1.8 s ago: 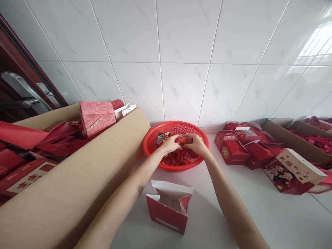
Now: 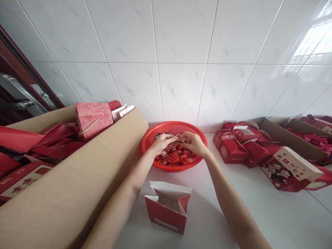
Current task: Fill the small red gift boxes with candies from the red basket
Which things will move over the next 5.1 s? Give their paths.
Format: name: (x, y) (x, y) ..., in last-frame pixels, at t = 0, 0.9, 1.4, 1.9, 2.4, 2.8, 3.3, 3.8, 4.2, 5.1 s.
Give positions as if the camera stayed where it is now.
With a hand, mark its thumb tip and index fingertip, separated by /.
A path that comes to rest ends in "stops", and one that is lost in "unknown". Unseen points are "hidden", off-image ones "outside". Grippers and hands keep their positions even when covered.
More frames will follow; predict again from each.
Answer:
handful of red wrapped candies: (182, 139) (182, 136) (195, 130) (195, 133) (194, 133) (194, 135) (194, 134) (193, 134) (190, 135) (190, 136)
left hand: (180, 138)/(179, 139) (180, 139)/(178, 137) (176, 139)/(177, 138) (179, 147)/(179, 147) unknown
right hand: (181, 145)/(181, 142) (178, 137)/(182, 138) (193, 130)/(195, 130) (195, 133)/(195, 133) (194, 134)/(192, 135) (193, 134)/(192, 135) (193, 133)/(193, 134) (191, 132)/(195, 134) (187, 134)/(189, 135) (186, 134)/(188, 135)

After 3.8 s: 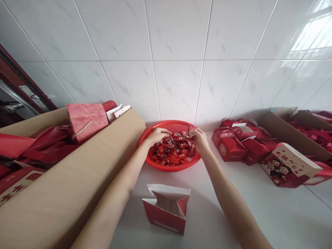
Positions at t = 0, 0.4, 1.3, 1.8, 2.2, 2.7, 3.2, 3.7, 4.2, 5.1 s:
right hand: (189, 132)/(193, 133) (185, 133)/(187, 134) (184, 133)/(186, 134) (185, 133)/(186, 135) (185, 133)/(187, 134) (185, 132)/(187, 133) (189, 130)/(190, 132) (192, 130)/(193, 131) stops

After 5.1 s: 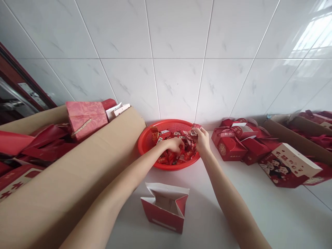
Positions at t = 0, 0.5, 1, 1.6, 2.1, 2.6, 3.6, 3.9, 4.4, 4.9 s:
handful of red wrapped candies: (195, 131) (192, 132) (189, 133) (186, 132) (191, 135) (191, 135) (186, 133) (189, 134) stops
left hand: (179, 156)/(182, 153) (180, 144)/(177, 141) (176, 139)/(177, 136) (180, 135)/(180, 128) (173, 154)/(178, 150) (171, 158)/(174, 158) (183, 132)/(180, 132) (173, 132)/(173, 133) (165, 151)/(167, 144) (168, 148)/(169, 145)
right hand: (193, 128)/(195, 130) (190, 130)/(191, 131) (186, 131)/(187, 132) (182, 133)/(185, 135) (188, 128)/(189, 130) (188, 130)/(189, 130) (181, 134)/(184, 135) (184, 130)/(187, 131) stops

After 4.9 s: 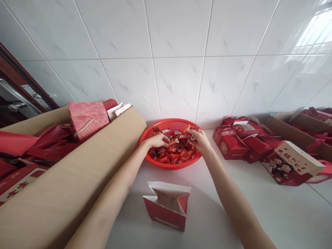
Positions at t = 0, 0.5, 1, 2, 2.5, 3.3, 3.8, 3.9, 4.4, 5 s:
handful of red wrapped candies: (191, 133) (191, 133) (190, 134) (191, 132) (190, 133) (185, 136) (186, 134) (186, 134) (184, 129) (188, 128)
left hand: (169, 147)/(170, 144) (170, 141)/(171, 135) (171, 140)/(173, 133) (172, 135)/(173, 130) (172, 135)/(171, 129) (179, 132)/(177, 126) (182, 134)/(182, 134) (182, 134)/(181, 134) (181, 131)/(179, 131) (181, 125)/(181, 126)
right hand: (186, 130)/(189, 131) (185, 130)/(189, 131) (184, 133)/(188, 132) (184, 131)/(189, 132) (183, 131)/(187, 133) (179, 138)/(182, 138) (179, 137)/(185, 139) (178, 137)/(186, 139) (181, 133)/(183, 135) (184, 130)/(187, 132)

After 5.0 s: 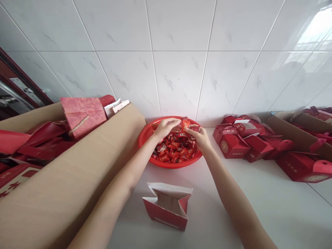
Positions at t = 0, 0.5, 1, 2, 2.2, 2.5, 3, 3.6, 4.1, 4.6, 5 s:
small open red gift box with white lining: (168, 207) (168, 207) (168, 207) (168, 207) (168, 207) (168, 207) (168, 207) (168, 207) (175, 202) (176, 194) (176, 186)
handful of red wrapped candies: (189, 127) (193, 126) (192, 126) (186, 127) (185, 127) (184, 128) (184, 128) (189, 143) (169, 180) (180, 177) (178, 172)
left hand: (182, 122)/(181, 124) (170, 143)/(169, 138) (174, 144)/(170, 140) (184, 128)/(182, 131) (183, 128)/(181, 130) (182, 129)/(181, 130) (181, 127)/(181, 128) (157, 191)/(162, 191) (170, 190)/(166, 185) (170, 195)/(178, 168) (171, 187)/(177, 162)
right hand: (185, 128)/(187, 130) (187, 126)/(190, 129) (187, 126)/(189, 129) (181, 131)/(186, 132) (181, 131)/(184, 132) (181, 133)/(183, 132) (182, 131)/(183, 131) (191, 151)/(189, 145) (171, 191)/(174, 185) (184, 183)/(186, 185) (183, 176)/(177, 175)

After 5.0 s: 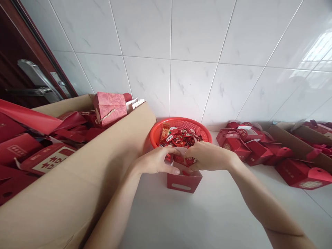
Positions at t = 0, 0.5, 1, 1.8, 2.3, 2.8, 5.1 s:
right hand: (192, 167)/(186, 166) (188, 160)/(189, 168) (180, 160)/(181, 168) (183, 163)/(177, 166) unknown

